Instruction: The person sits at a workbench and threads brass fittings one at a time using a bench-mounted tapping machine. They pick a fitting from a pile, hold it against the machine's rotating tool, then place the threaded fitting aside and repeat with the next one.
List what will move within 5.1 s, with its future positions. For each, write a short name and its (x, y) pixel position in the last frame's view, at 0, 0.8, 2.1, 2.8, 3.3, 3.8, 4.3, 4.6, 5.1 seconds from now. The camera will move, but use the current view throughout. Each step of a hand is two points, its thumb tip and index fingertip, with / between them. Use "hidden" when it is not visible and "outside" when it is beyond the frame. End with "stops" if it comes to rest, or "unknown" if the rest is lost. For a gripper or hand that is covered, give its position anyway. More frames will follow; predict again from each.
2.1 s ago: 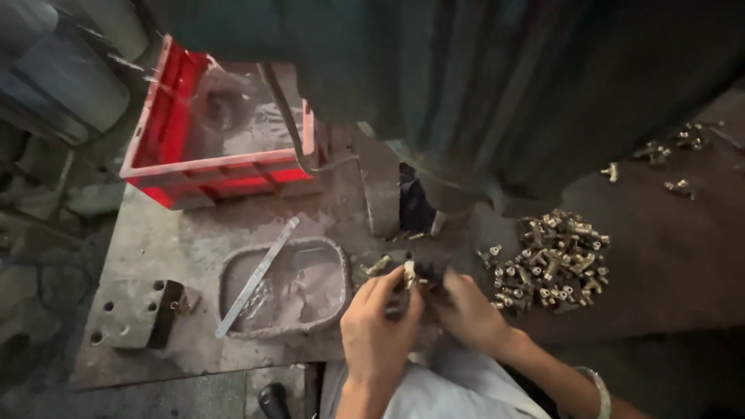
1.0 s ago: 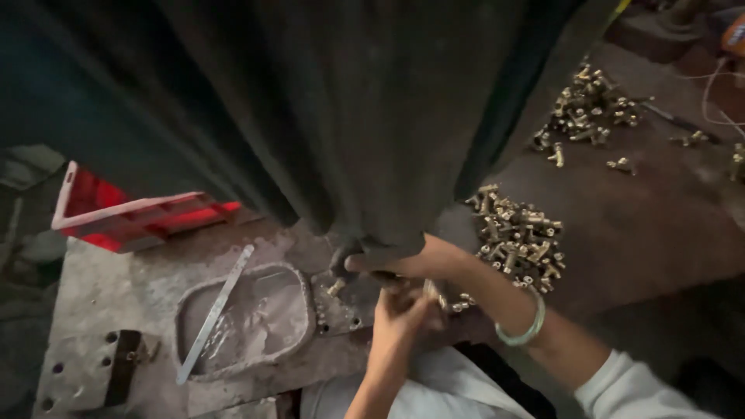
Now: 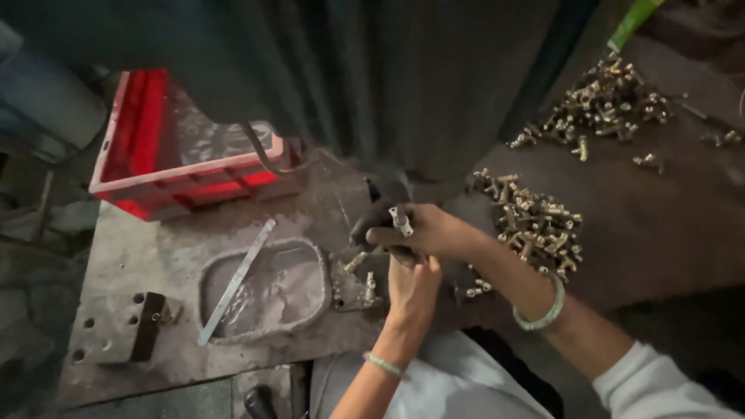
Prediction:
brass fitting: (400, 220) (407, 223) (402, 225) (405, 222) (411, 239) (414, 245) (265, 218) hidden hidden
brass fitting: (370, 286) (370, 286) (370, 286) (370, 286) (370, 286) (370, 286) (370, 286) (376, 273) (401, 225)
dark metal holding jig: (376, 227) (381, 217) (379, 221) (381, 217) (391, 234) (391, 246) (394, 274) (416, 271) (383, 218)
left hand: (427, 274)/(425, 253) (304, 305)/(305, 292) (351, 289)/(343, 266) (362, 280)/(336, 248) (349, 279)/(346, 252) (342, 292)/(350, 258) (275, 288)/(270, 262) (396, 288)/(378, 267) (378, 291)/(363, 264)
right hand: (367, 241)/(375, 246) (371, 215)/(368, 221) (368, 226)/(363, 234) (373, 220)/(373, 230) (377, 241)/(373, 240) (398, 271)/(393, 261) (423, 304)/(416, 292) (415, 289)/(404, 270) (377, 220)/(378, 228)

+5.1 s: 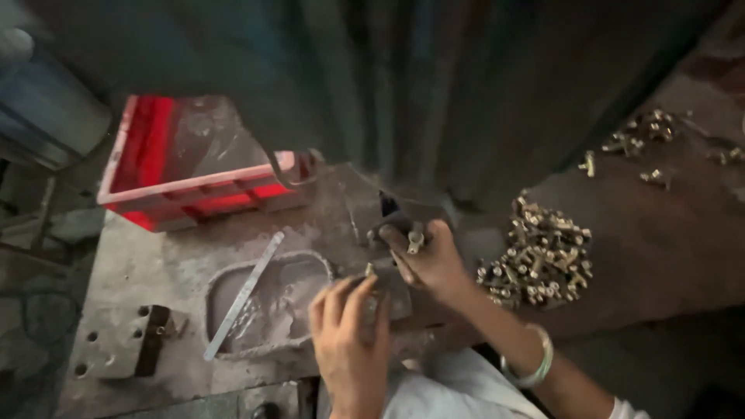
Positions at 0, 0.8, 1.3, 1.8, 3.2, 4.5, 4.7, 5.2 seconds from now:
brass fitting: (370, 275) (370, 279) (370, 279) (370, 279) (370, 279) (360, 270) (365, 302) (385, 316)
brass fitting: hidden (465, 315) (407, 295) (386, 289) stops
dark metal holding jig: (395, 230) (379, 245) (387, 248) (389, 236) (399, 223) stops
left hand: (389, 305)/(374, 277) (452, 322)/(453, 310) (400, 334)/(411, 294) (458, 300)/(461, 284) (314, 319)/(318, 307) (364, 285)/(357, 271) (362, 310)/(353, 290) (382, 326)/(368, 301)
right hand: (388, 232)/(389, 240) (387, 243)/(410, 256) (396, 256)/(431, 267) (384, 253)/(386, 257) (387, 230)/(385, 234) (387, 226)/(385, 234) (388, 227)/(381, 234) (386, 228)/(394, 249)

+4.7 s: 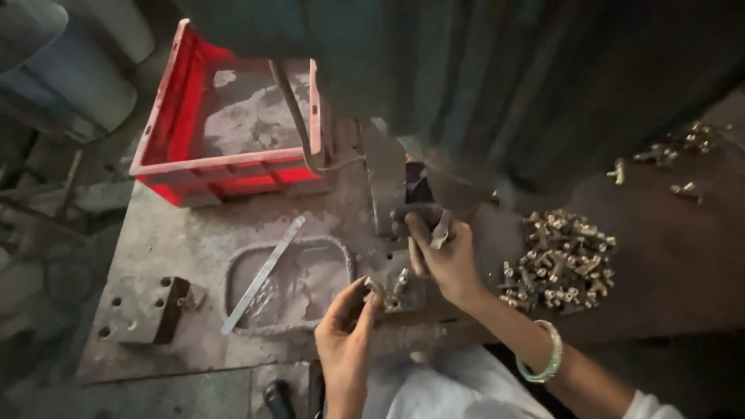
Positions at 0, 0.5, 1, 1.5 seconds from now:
brass fitting: (380, 292) (398, 307) (407, 312) (406, 311)
left hand: (376, 300)/(369, 279) (395, 317)/(382, 292) (403, 323)/(391, 296) (402, 322)/(390, 296)
right hand: (409, 219)/(402, 225) (407, 220)/(413, 241) (408, 220)/(409, 236) (407, 217)/(405, 228)

